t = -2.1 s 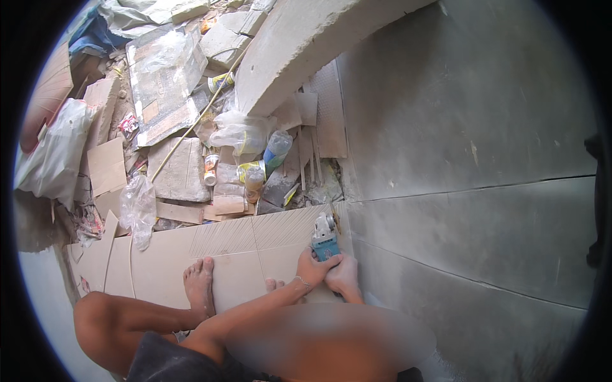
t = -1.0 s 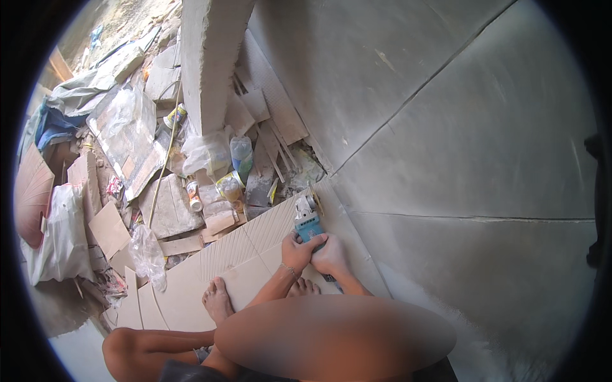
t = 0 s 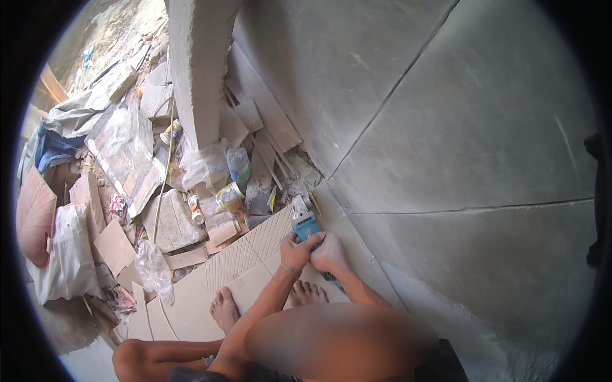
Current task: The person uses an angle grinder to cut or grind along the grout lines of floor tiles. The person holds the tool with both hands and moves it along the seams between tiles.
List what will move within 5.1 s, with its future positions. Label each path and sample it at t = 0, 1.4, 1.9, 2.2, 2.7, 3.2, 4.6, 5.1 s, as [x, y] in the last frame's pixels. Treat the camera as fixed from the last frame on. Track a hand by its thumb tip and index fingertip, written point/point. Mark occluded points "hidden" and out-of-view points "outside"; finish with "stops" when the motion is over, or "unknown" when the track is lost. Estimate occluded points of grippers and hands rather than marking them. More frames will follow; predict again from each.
blue angle grinder: [305, 223] [308, 221] [307, 220] [306, 217] [300, 209] [293, 234] [300, 230] [298, 223]
left hand: [321, 234]/[312, 231] [325, 233]/[314, 228] [325, 232]/[315, 228] [323, 229]/[314, 226] [316, 221]/[308, 218] [309, 247]/[301, 243] [317, 240]/[309, 239] [316, 235]/[307, 233]
right hand: [306, 249]/[317, 243] [310, 247]/[320, 240] [310, 247]/[319, 242] [308, 244]/[318, 239] [299, 237]/[313, 231] [295, 259]/[307, 252] [305, 254]/[315, 247] [303, 251]/[313, 243]

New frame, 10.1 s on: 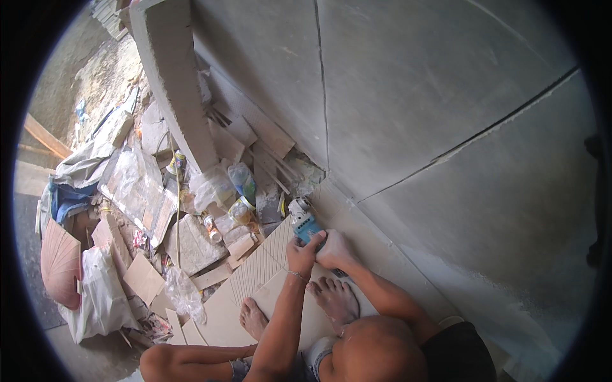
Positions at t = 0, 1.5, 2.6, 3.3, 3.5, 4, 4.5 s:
blue angle grinder: [304, 225] [307, 240] [309, 236] [301, 227] [306, 233] [303, 230] [301, 237]
left hand: [323, 233]/[316, 234] [324, 248]/[318, 246] [325, 245]/[318, 243] [319, 236]/[312, 234] [324, 242]/[317, 241] [321, 239]/[315, 237] [318, 247]/[310, 243]
right hand: [313, 251]/[324, 244] [315, 265]/[327, 254] [314, 260]/[328, 253] [308, 256]/[322, 245] [312, 260]/[325, 251] [310, 257]/[324, 248] [310, 263]/[321, 253]

